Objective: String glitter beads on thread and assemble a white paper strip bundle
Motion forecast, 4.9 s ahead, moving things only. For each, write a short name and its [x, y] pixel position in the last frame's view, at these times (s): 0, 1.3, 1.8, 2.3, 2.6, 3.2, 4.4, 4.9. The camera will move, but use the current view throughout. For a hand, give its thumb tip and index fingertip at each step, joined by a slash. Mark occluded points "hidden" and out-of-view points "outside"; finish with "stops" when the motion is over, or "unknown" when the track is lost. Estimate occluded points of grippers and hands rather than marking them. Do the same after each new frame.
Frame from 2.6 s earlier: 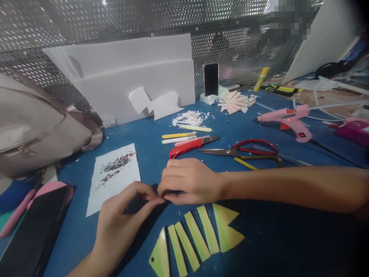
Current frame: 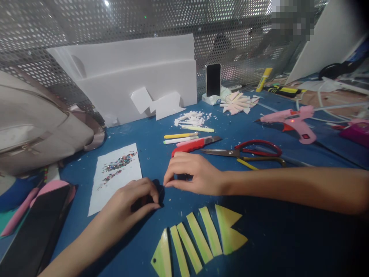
thin thread strung with glitter beads: [165, 188] [167, 199] [167, 199] [170, 203] [169, 205] [178, 181] [166, 192] [166, 189]
left hand: [158, 202]/[158, 207] [160, 200]/[158, 195] [160, 199]/[159, 197] [163, 200]/[160, 200] [164, 201]/[159, 194] [161, 198]/[167, 200] unknown
right hand: [167, 185]/[169, 187] [174, 193]/[177, 196] [174, 193]/[176, 196] [168, 199]/[168, 199] [168, 198]/[167, 202] [174, 186]/[169, 186] [166, 191]/[167, 194] [169, 188]/[170, 190]

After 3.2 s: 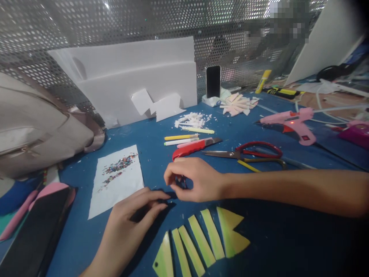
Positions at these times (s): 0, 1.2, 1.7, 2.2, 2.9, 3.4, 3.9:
thin thread strung with glitter beads: [179, 183] [167, 194] [167, 191] [171, 193] [171, 194] [167, 204] [167, 204]
tiny glitter bead: hidden hidden [157, 196] [158, 199] [159, 200] [165, 205] [166, 204]
right hand: [175, 188]/[170, 188] [168, 193]/[168, 196] [171, 190]/[172, 193] [178, 192]/[182, 196] [177, 192]/[180, 196] [170, 200]/[171, 201] [167, 202]/[168, 201]

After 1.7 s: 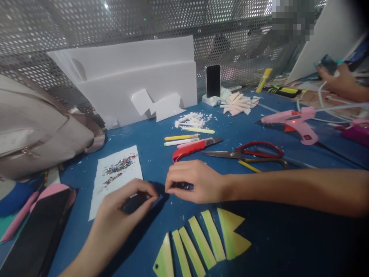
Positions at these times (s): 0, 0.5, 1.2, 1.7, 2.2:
thin thread strung with glitter beads: [167, 192] [171, 194] [171, 195] [167, 205] [167, 205]
tiny glitter bead: [157, 197] [158, 200] [159, 201] [165, 206] [166, 205]
left hand: [151, 194]/[150, 197] [153, 201]/[154, 202] [154, 201]/[154, 201] [160, 204]/[159, 209] [160, 205]/[160, 212]
right hand: [171, 191]/[172, 194] [178, 193]/[182, 197] [177, 193]/[180, 197] [170, 202]/[171, 202] [167, 204]/[168, 202]

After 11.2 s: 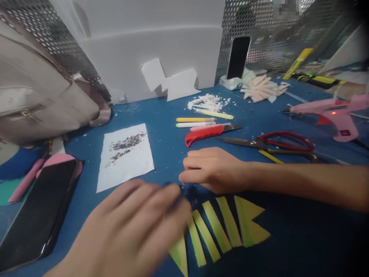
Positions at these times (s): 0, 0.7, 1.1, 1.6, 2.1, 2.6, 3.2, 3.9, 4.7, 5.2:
thin thread strung with glitter beads: [182, 185] [183, 181] [186, 180] [189, 181] [189, 182] [189, 180] [195, 171] [187, 174] stops
left hand: [137, 242]/[152, 228] [185, 180]/[186, 186] [182, 178]/[180, 179] [184, 177]/[180, 170] [183, 178]/[180, 168] [180, 177]/[177, 167] [167, 169]/[171, 172] [175, 171]/[179, 175] [109, 154]/[112, 154] [117, 154]/[116, 156]
right hand: [194, 172]/[189, 180] [192, 176]/[188, 181] [192, 177]/[185, 178] [192, 180]/[187, 180] [191, 181]/[187, 182] [192, 175]/[190, 178] [192, 158]/[184, 159] [187, 175]/[186, 171] [186, 170]/[184, 172] [187, 171]/[185, 173]

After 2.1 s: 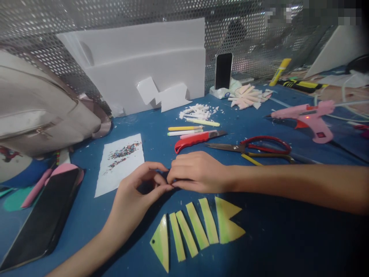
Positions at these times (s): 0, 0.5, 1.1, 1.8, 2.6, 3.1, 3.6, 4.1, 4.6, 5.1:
thin thread strung with glitter beads: [172, 185] [172, 183] [177, 175] [171, 178] [169, 176] [169, 177] [169, 175] [171, 171] [168, 173] [168, 173]
tiny glitter bead: hidden hidden hidden hidden [114, 162] [118, 161] [134, 160] [159, 181] [157, 178] [158, 178]
left hand: [168, 182]/[165, 173] [165, 181]/[163, 172] [153, 174]/[157, 177] [160, 176]/[164, 179] [108, 163]/[110, 163] [114, 163]/[114, 164] [135, 161]/[131, 162] [159, 181]/[153, 181] [156, 178]/[147, 178] [157, 177]/[147, 179]
right hand: [173, 184]/[172, 185] [175, 179]/[173, 181] [175, 164]/[168, 165] [170, 179]/[170, 176] [169, 174]/[168, 176] [170, 175]/[169, 177] [169, 175]/[169, 176] [174, 172]/[177, 174] [177, 172]/[182, 177] [176, 173]/[181, 178]

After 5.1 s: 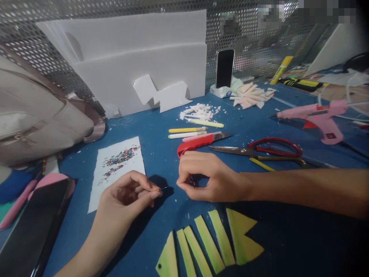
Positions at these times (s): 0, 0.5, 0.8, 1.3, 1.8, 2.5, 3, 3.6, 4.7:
thin thread strung with glitter beads: [174, 185] [173, 185] [173, 184] [173, 185] [173, 187] [176, 190] [174, 199] [175, 189] [174, 188]
tiny glitter bead: [161, 190] [161, 190] [161, 190] [161, 190] [162, 190] [164, 192] [173, 200] hidden hidden
left hand: [161, 189]/[149, 192] [161, 189]/[148, 191] [161, 190]/[149, 191] [159, 189]/[148, 191] [160, 190]/[151, 191] [160, 193]/[162, 195] [168, 199]/[167, 206] [174, 202]/[165, 213] [104, 167]/[107, 163]
right hand: [183, 184]/[190, 191] [184, 183]/[190, 190] [183, 184]/[189, 190] [183, 184]/[189, 191] [182, 185]/[188, 192] [183, 187]/[188, 193] [178, 197]/[178, 199] [181, 189]/[183, 195] [175, 187]/[177, 189]

